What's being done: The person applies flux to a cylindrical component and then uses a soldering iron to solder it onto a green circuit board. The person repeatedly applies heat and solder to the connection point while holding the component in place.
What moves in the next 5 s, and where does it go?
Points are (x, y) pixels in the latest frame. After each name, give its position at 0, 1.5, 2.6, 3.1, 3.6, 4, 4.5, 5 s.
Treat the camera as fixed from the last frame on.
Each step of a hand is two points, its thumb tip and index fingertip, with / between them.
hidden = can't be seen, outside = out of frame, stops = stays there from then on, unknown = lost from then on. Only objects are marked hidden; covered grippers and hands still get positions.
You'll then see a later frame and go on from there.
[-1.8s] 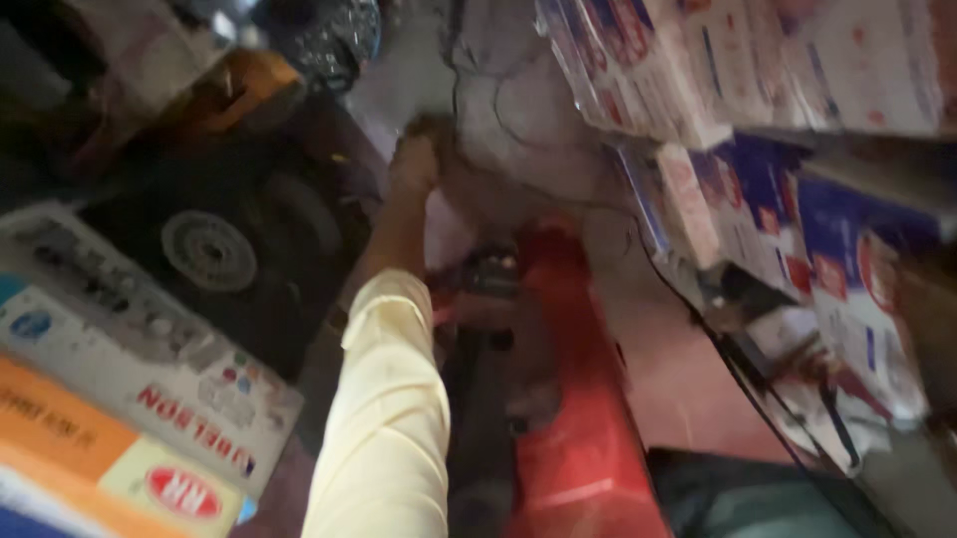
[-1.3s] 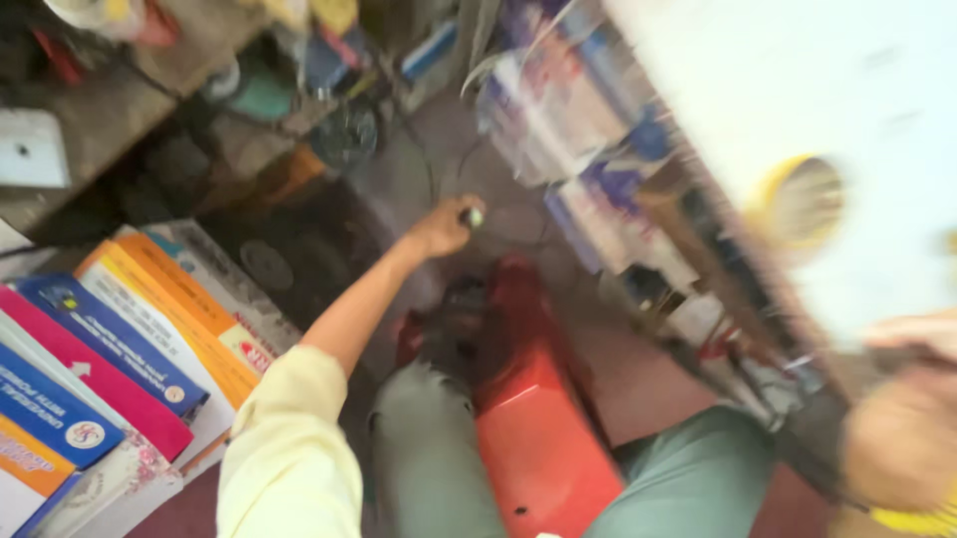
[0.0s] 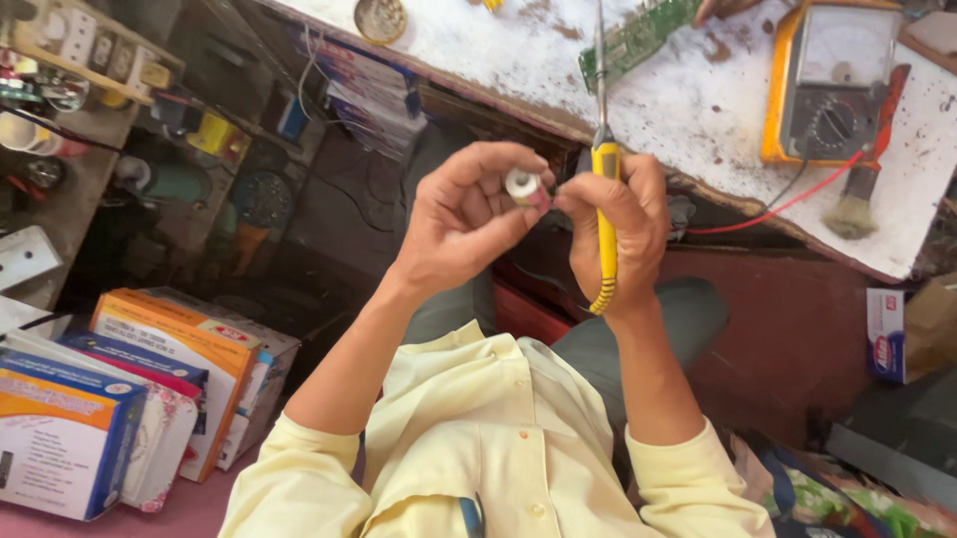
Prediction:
small cylindrical solder wire spool: (523, 187) (519, 37) (683, 179) (716, 149) (726, 132) stops
yellow-handled soldering iron: (606, 161) (594, 152) (808, 360) (789, 342) (769, 329) (747, 283) (747, 270) (746, 268)
left hand: (530, 213)/(537, 161) (533, 47)/(527, 16) (698, 194)/(690, 165) (722, 157)/(718, 133) (727, 140)/(722, 125) stops
right hand: (555, 190)/(570, 183) (596, 151)/(597, 140) (834, 377)/(823, 361) (805, 355)/(801, 340) (780, 343)/(787, 325) (745, 293)/(756, 273) (747, 280)/(756, 261) (747, 281)/(756, 261)

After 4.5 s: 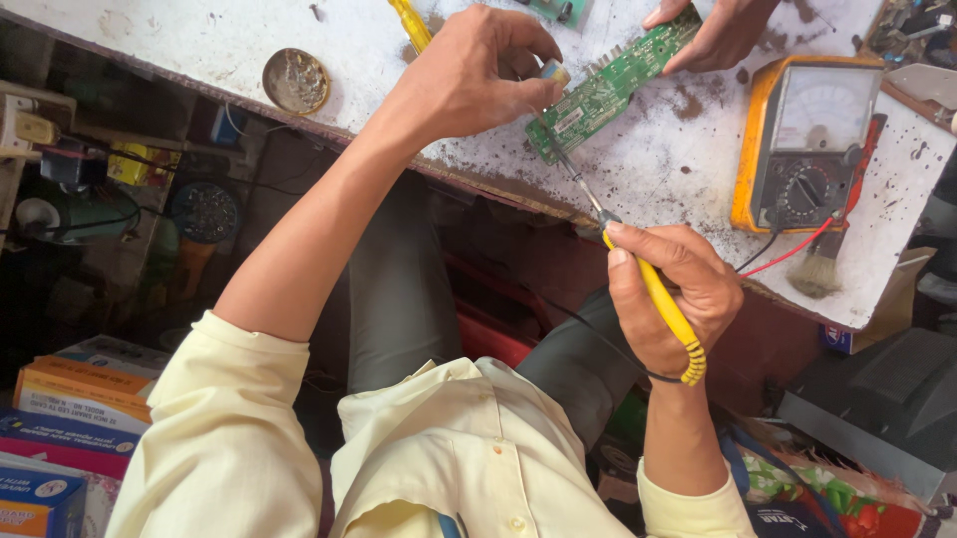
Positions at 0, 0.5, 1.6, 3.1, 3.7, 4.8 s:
small cylindrical solder wire spool: (553, 73) (556, 75) (557, 75) (553, 79) (554, 85) (557, 92)
right hand: (622, 249)/(621, 228) (621, 251)/(619, 230) (616, 252)/(616, 231) (597, 260)/(610, 234) (601, 264)/(610, 241) (617, 265)/(625, 245)

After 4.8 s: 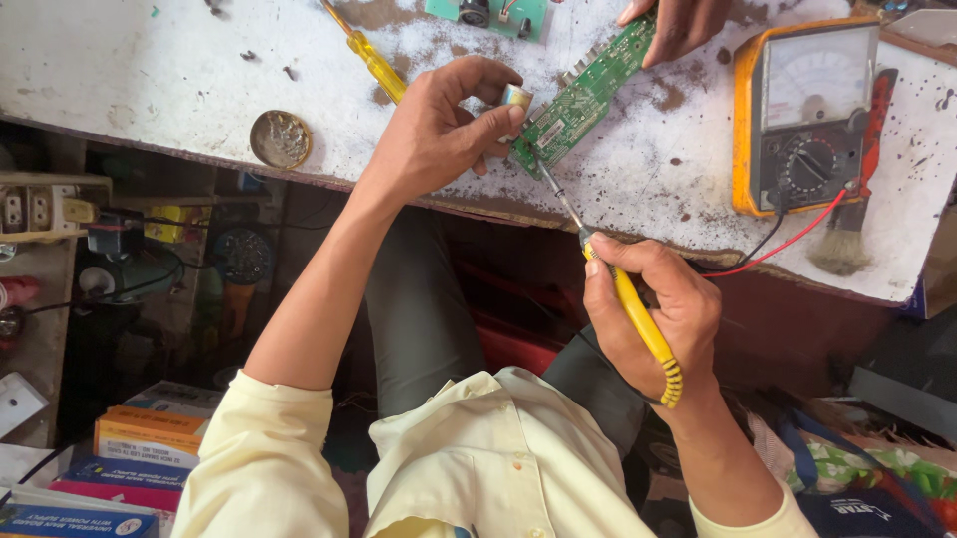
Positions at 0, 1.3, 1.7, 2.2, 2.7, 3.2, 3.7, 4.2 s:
small cylindrical solder wire spool: (516, 99) (502, 111) (265, 380) (466, 144) (489, 114) stops
yellow-handled soldering iron: (594, 254) (617, 282) (725, 305) (700, 245) (673, 192) (632, 237) (618, 232) (608, 234)
left hand: (521, 109)/(515, 80) (514, 120)/(508, 79) (246, 341)/(242, 331) (475, 155)/(464, 122) (506, 120)/(489, 104) stops
right hand: (596, 264)/(600, 243) (623, 298)/(627, 272) (749, 319)/(740, 304) (732, 247)/(723, 236) (701, 183)/(688, 179) (639, 246)/(642, 229) (623, 238)/(623, 222) (615, 238)/(617, 224)

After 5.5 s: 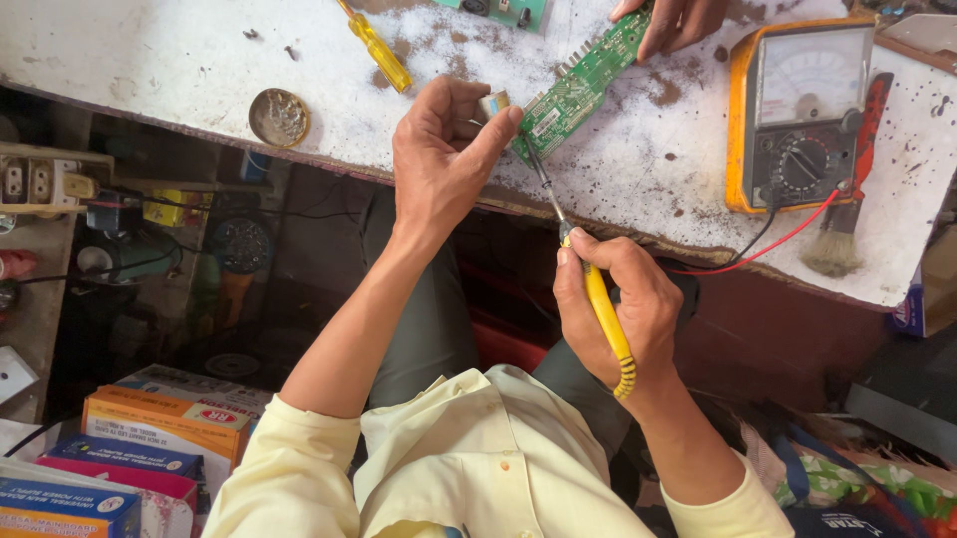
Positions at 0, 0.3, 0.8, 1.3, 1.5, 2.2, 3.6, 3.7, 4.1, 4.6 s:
small cylindrical solder wire spool: (495, 105) (494, 105) (494, 104) (495, 103) (494, 104) (493, 104) (489, 116) (477, 114) (464, 156) (497, 154)
yellow-handled soldering iron: (573, 245) (573, 243) (577, 241) (576, 243) (576, 243) (577, 244) (593, 261) (620, 273) (657, 256) (633, 252)
left hand: (514, 112)/(490, 99) (513, 113)/(488, 100) (514, 113)/(489, 98) (514, 113)/(489, 98) (514, 110)/(489, 98) (512, 113)/(488, 98) (509, 119)/(486, 94) (486, 129)/(473, 83) (476, 178)/(462, 123) (521, 171)/(487, 124)
right hand: (566, 250)/(577, 243) (569, 250)/(577, 240) (575, 249)/(582, 236) (572, 250)/(582, 238) (572, 250)/(581, 237) (575, 253)/(583, 237) (595, 273)/(602, 255) (631, 282)/(634, 266) (672, 263)/(672, 252) (647, 258)/(646, 250)

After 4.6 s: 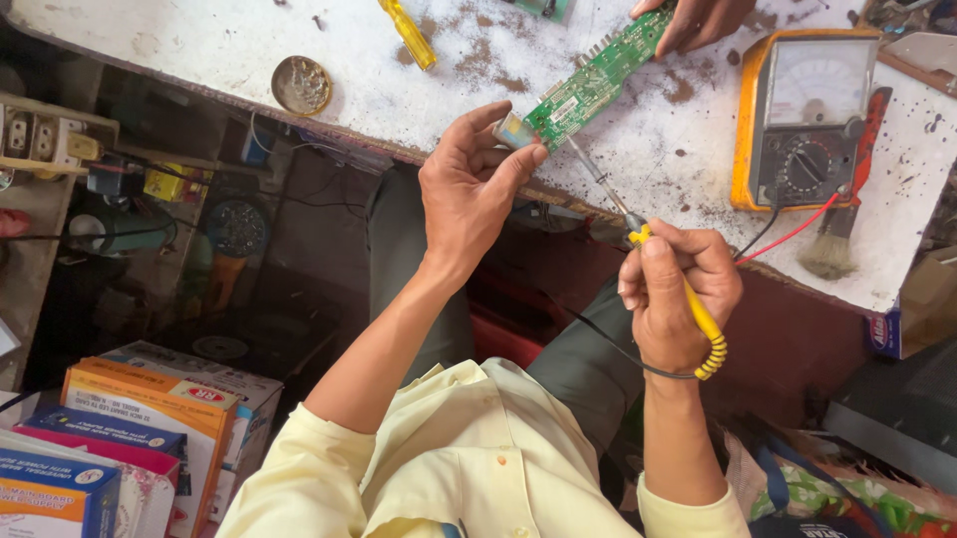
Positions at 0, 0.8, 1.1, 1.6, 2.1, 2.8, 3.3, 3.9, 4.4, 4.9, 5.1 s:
yellow-handled soldering iron: (643, 236) (620, 231) (599, 237) (599, 240) (595, 249) (596, 247) (596, 248) (594, 249) (591, 254) (587, 259) (577, 261)
left hand: (538, 151)/(508, 104) (539, 151)/(508, 111) (542, 149)/(515, 110) (539, 143)/(521, 106) (540, 142)/(526, 111) (539, 141)/(522, 107) (538, 144)/(521, 109) (541, 143)/(523, 110) (541, 148)/(523, 116) (534, 150)/(516, 125) (532, 150)/(517, 122)
right hand: (656, 242)/(656, 235) (633, 236)/(632, 228) (606, 248)/(611, 233) (609, 249)/(611, 237) (605, 258)/(607, 244) (607, 257)/(608, 245) (607, 258)/(607, 246) (603, 260)/(606, 248) (600, 260)/(599, 251) (601, 264)/(597, 258) (584, 269)/(585, 260)

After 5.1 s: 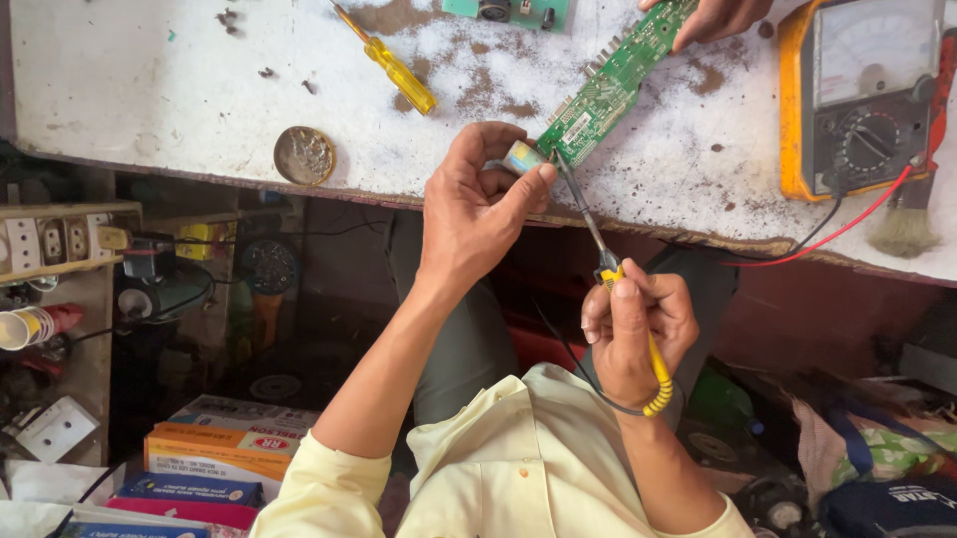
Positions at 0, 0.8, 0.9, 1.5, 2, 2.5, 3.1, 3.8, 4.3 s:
yellow-handled soldering iron: (613, 278) (610, 280) (610, 280) (611, 281) (611, 280) (612, 280) (618, 274) outside (775, 353)
right hand: (623, 286)/(622, 275) (625, 285)/(621, 276) (624, 286)/(620, 277) (626, 287)/(619, 278) (626, 285)/(621, 279) (626, 285)/(623, 279) (631, 282)/(629, 273) outside (799, 358)/(811, 345)

